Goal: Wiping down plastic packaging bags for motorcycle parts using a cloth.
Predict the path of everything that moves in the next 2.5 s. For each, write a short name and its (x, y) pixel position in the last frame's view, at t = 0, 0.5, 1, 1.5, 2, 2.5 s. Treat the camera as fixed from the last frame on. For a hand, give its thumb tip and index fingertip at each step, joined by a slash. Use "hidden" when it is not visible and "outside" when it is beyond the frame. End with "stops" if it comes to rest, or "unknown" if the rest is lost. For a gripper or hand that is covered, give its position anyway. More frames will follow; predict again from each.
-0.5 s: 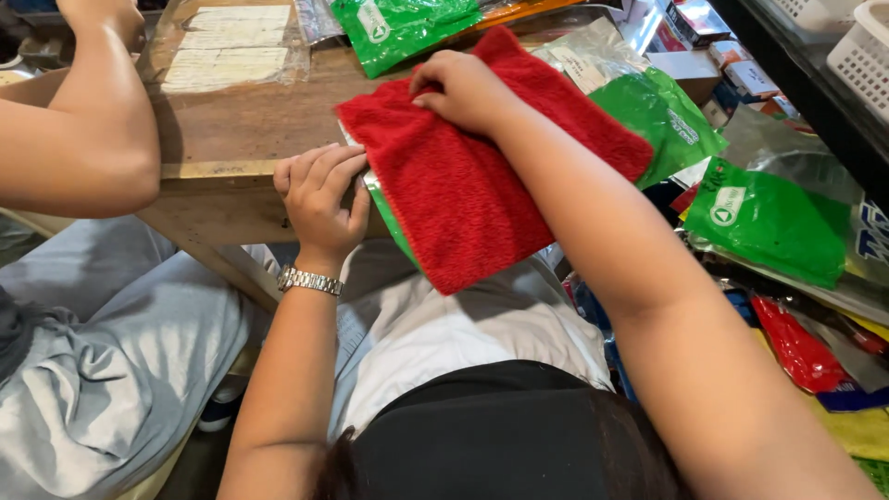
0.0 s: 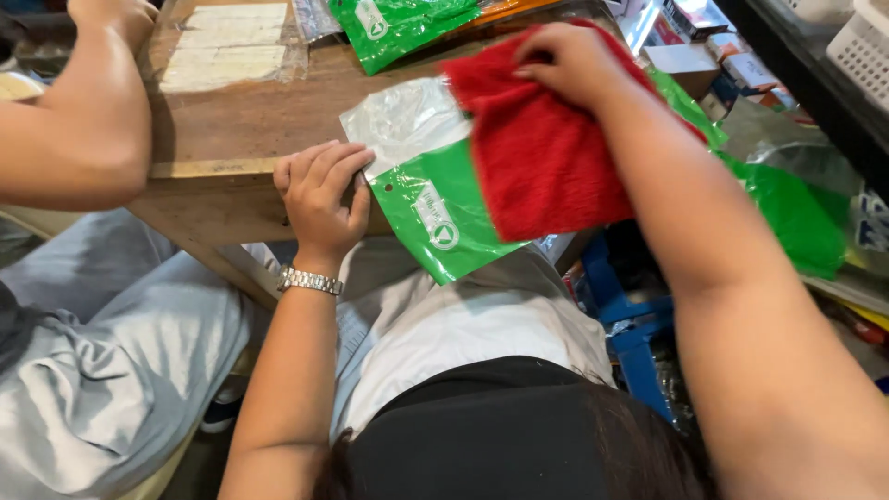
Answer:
red cloth: (563, 136) (571, 139) (467, 174) (506, 156) (482, 194) (583, 147)
left hand: (366, 176)/(372, 152) (369, 175)/(362, 155) (382, 195)/(346, 147) (366, 177)/(355, 154) (352, 175)/(355, 152) (365, 177)/(357, 153)
right hand: (526, 77)/(520, 60) (527, 86)/(517, 62) (405, 143)/(396, 136) (440, 119)/(428, 105) (416, 252)/(416, 244) (560, 115)/(549, 83)

